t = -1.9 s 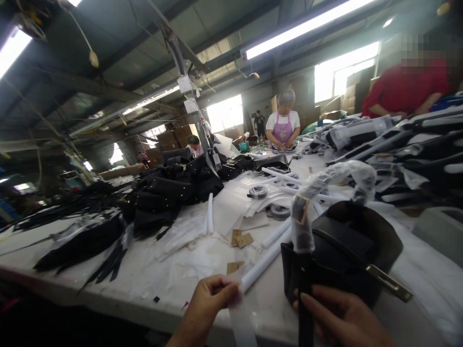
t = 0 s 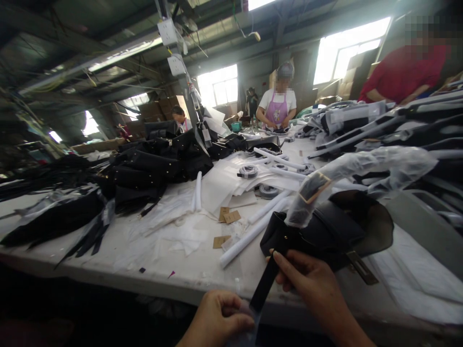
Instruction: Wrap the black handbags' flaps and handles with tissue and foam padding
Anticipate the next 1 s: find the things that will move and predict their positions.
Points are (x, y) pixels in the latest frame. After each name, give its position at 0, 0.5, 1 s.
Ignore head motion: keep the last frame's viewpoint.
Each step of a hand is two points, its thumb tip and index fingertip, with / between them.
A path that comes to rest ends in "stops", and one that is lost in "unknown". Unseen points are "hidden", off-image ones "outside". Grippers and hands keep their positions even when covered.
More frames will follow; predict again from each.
translucent wrapping sleeve: (247, 324) (255, 298) (257, 275)
left hand: (255, 325)/(251, 320) (271, 259)/(267, 263) (278, 239)/(273, 242)

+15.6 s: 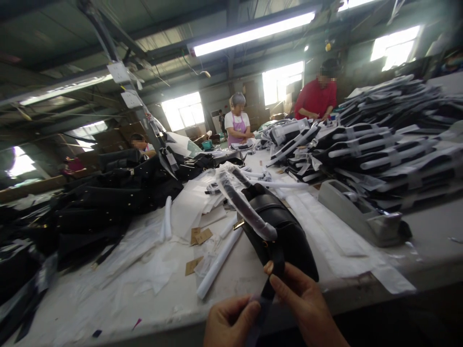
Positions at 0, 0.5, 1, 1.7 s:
translucent wrapping sleeve: hidden (274, 295) (271, 284) (275, 280)
right hand: (271, 277)/(267, 270) (281, 248)/(267, 254) (282, 250)/(269, 246) (283, 246)/(277, 250)

